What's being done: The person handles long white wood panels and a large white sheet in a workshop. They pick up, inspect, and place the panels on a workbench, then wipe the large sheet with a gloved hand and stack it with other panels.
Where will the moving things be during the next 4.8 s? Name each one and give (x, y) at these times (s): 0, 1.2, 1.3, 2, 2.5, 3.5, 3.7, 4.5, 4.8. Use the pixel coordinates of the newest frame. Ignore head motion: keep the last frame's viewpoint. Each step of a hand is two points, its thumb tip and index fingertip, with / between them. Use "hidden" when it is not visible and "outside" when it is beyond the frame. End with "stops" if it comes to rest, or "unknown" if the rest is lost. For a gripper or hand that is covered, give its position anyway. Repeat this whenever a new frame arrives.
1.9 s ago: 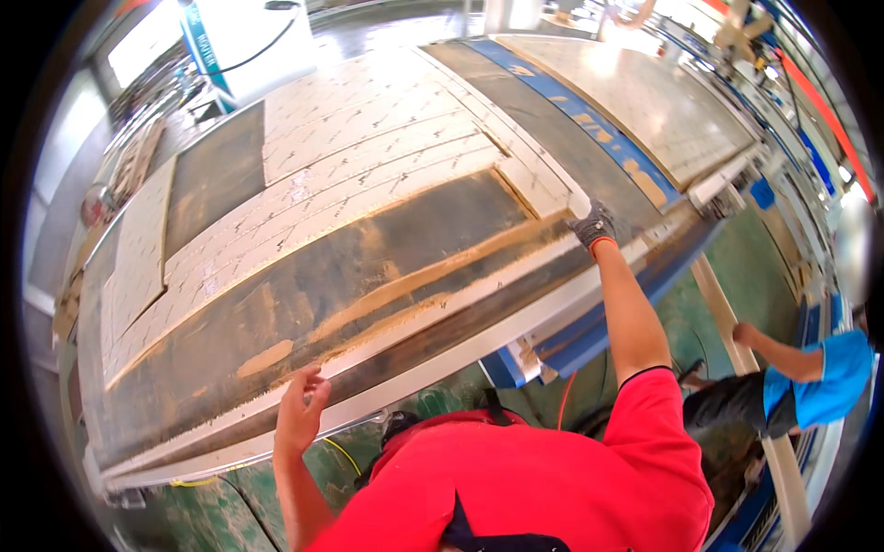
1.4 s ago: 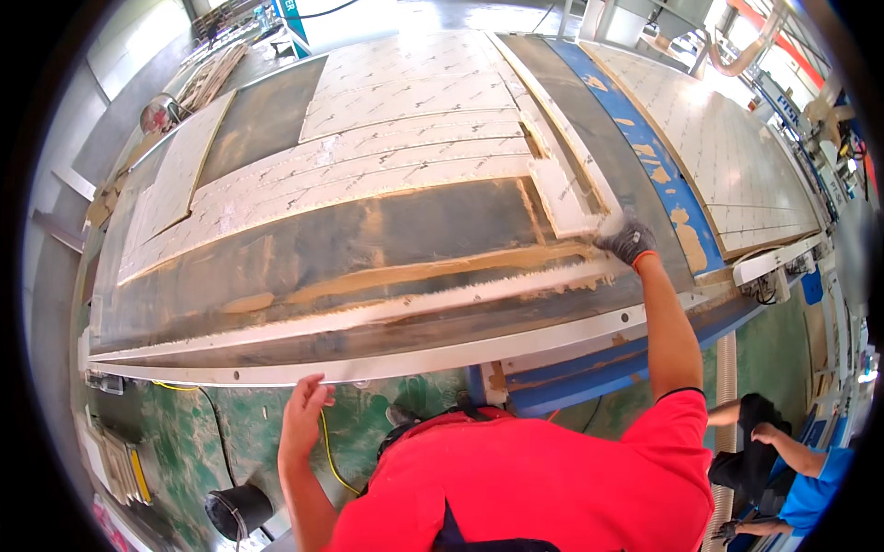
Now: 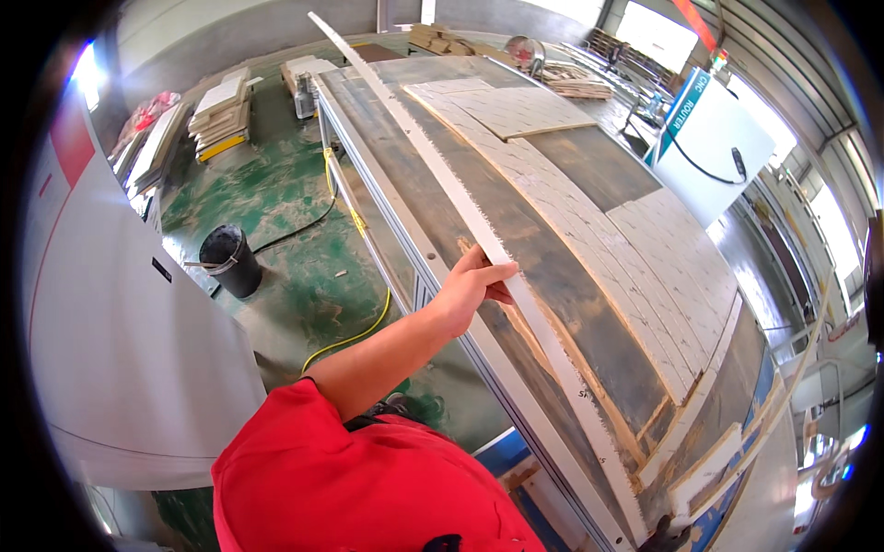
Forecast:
L-shaped white offcut frame: (532, 315) (324, 147) (320, 147) (238, 155) (237, 125) (268, 67) (282, 59) (356, 42) (388, 36)
left hand: (509, 262)/(510, 256) (245, 114)/(254, 106) (242, 113)/(249, 106) (196, 122)/(193, 122) (201, 93)/(200, 94) (250, 46)/(251, 47) (267, 39)/(269, 40) (350, 21)/(352, 23) (386, 13)/(388, 15)
right hand: (666, 514)/(682, 521) (492, 209)/(509, 208) (485, 201)/(503, 199) (353, 107)/(370, 95) (340, 75)/(349, 65) (321, 47)/(330, 39) (327, 47)/(337, 39) (387, 47)/(397, 47) (410, 43)/(418, 46)

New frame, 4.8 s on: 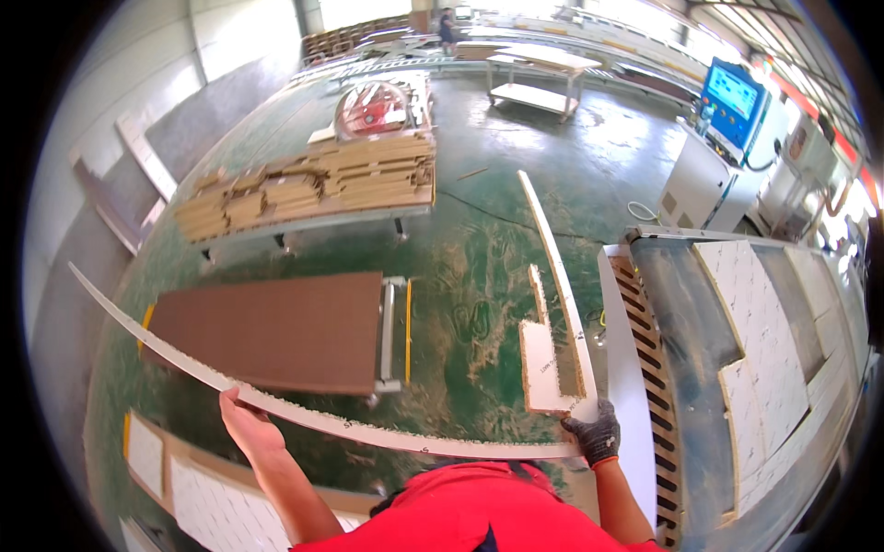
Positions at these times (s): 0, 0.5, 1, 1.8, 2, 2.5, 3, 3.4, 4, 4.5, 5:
L-shaped white offcut frame: (345, 429) (379, 229) (439, 151) (483, 91) (481, 91) (470, 75) (458, 66) (449, 62) (437, 54) (430, 53) (426, 58)
left hand: (231, 389)/(239, 382) (335, 161)/(339, 161) (419, 91)/(409, 93) (477, 53)/(475, 53) (474, 52)/(471, 52) (465, 43)/(461, 43) (456, 38)/(451, 40) (444, 40)/(441, 42) (433, 37)/(432, 39) (427, 38)/(426, 39) (423, 44)/(423, 45)
right hand: (565, 421)/(593, 404) (542, 280)/(559, 282) (539, 194)/(547, 201) (547, 130)/(552, 137) (542, 125)/(547, 130) (526, 103)/(529, 107) (508, 83)/(510, 86) (493, 67)/(495, 69) (474, 56)/(477, 56) (458, 51)/(459, 52) (449, 51)/(448, 51)

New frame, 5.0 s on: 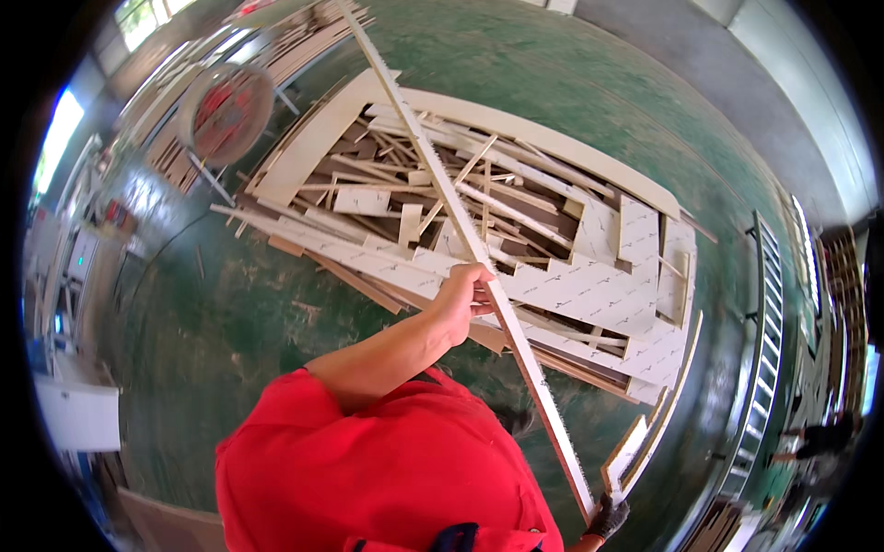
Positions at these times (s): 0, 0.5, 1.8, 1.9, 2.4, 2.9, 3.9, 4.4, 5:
L-shaped white offcut frame: (514, 331) (588, 363) (528, 353) stops
left hand: (487, 271)/(495, 279) (589, 331)/(592, 336) (495, 386)/(488, 389) (459, 408)/(452, 410) (422, 375)/(420, 377) (426, 355)/(426, 357) (354, 465)/(357, 469) (141, 323)/(154, 308) (45, 263)/(46, 249)
right hand: (603, 496)/(616, 493) (707, 443)/(707, 438) (619, 404)/(626, 396) (590, 423)/(589, 416) (613, 457)/(617, 452) (590, 518)/(589, 519) (498, 313)/(502, 318) (420, 291)/(423, 295) (194, 231)/(196, 233)

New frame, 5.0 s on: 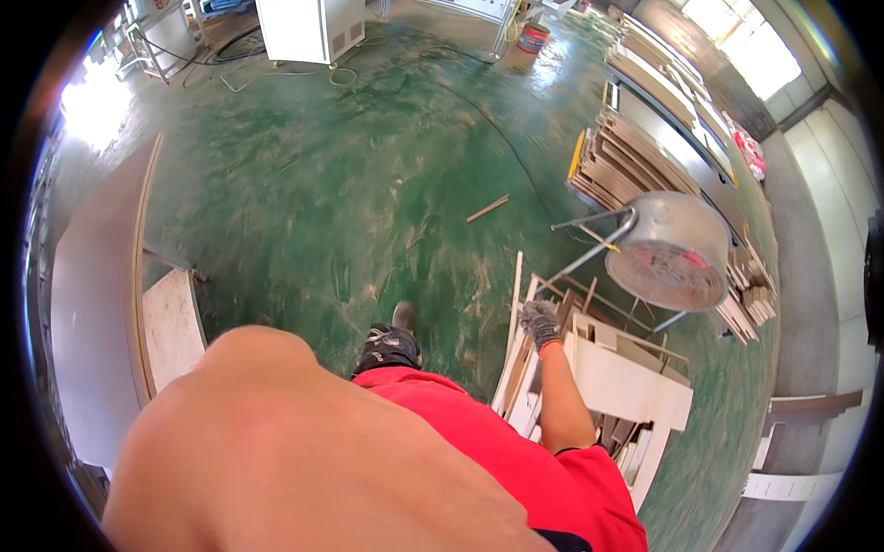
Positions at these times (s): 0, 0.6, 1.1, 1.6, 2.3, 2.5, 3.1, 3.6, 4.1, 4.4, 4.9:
left hand: outside outside (513, 14)/(508, 17) (551, 15)/(545, 16) (570, 5)/(566, 6) (570, 1)/(568, 2) outside outside outside/(598, 1) outside outside
right hand: (528, 308)/(524, 315) (543, 307)/(538, 311) (564, 133)/(564, 137) (574, 116)/(572, 117) (598, 58)/(598, 60) (585, 24)/(584, 25) (576, 10)/(575, 11) (580, 10)/(580, 10) (598, 13)/(598, 13) (594, 6)/(594, 5) outside

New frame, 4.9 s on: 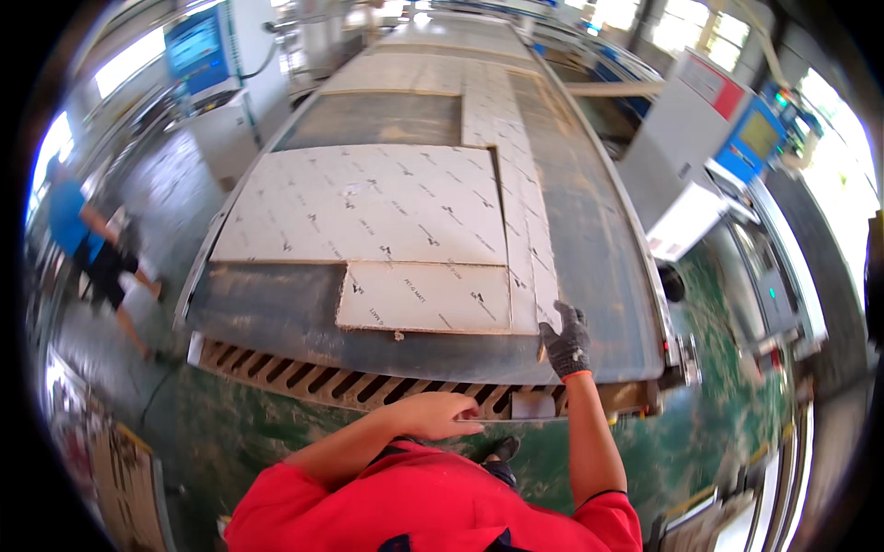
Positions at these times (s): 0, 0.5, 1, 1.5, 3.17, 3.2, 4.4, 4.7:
long narrow white panel: (522, 155) (534, 159) (567, 199) (573, 288) (578, 383) (573, 384) (502, 390) (508, 425)
second narrow white panel: (506, 155) (531, 165) (542, 235) stops
left hand: (478, 431)/(472, 417) (525, 453)/(513, 447) (555, 490)/(545, 480) (542, 489)/(542, 483) outside outside outside (472, 529)/(477, 539)
right hand: (544, 330)/(557, 308) (536, 316)/(539, 296) (578, 357)/(578, 339) (555, 469)/(549, 451) (546, 501)/(527, 489) (545, 477)/(526, 464) (527, 414)/(514, 391) (524, 412)/(511, 389)

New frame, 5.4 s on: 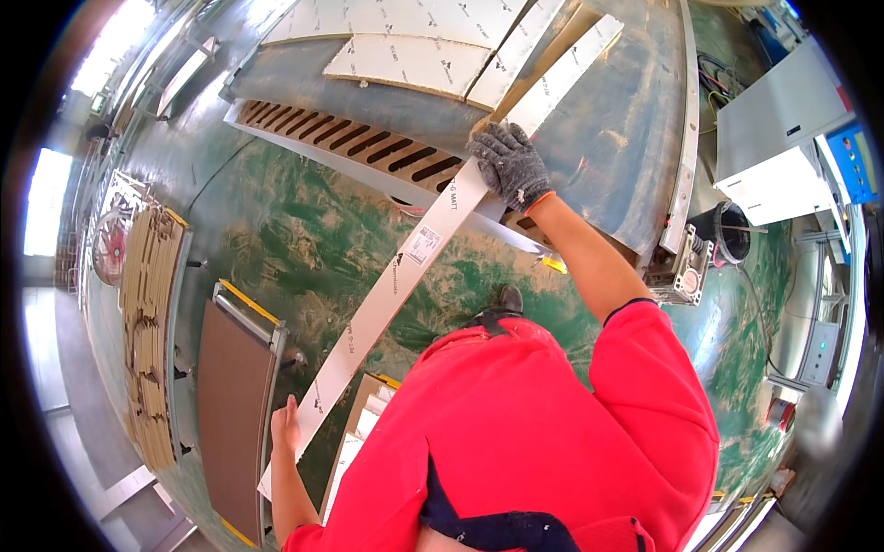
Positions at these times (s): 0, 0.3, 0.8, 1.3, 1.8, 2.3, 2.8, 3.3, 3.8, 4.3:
long narrow white panel: (401, 276) (410, 259) (385, 308) (373, 330) (377, 346) (373, 341) (381, 332) (380, 345) (384, 343) (368, 348)
left hand: (292, 396)/(297, 417) (338, 315)/(346, 340) (276, 416)/(284, 436) (292, 395)/(302, 420) (288, 425)/(298, 438) (292, 425)/(299, 437) (313, 446)/(319, 466) (321, 446)/(323, 467) (326, 437)/(325, 457) (314, 416)/(327, 427)
right hand: (485, 163)/(476, 145) (480, 162)/(473, 144) (503, 160)/(493, 145) (507, 155)/(496, 142) (561, 110)/(562, 93) (594, 116)/(598, 103) (493, 157)/(511, 151) (489, 157)/(514, 133) (512, 146)/(505, 125) (580, 113)/(583, 86)

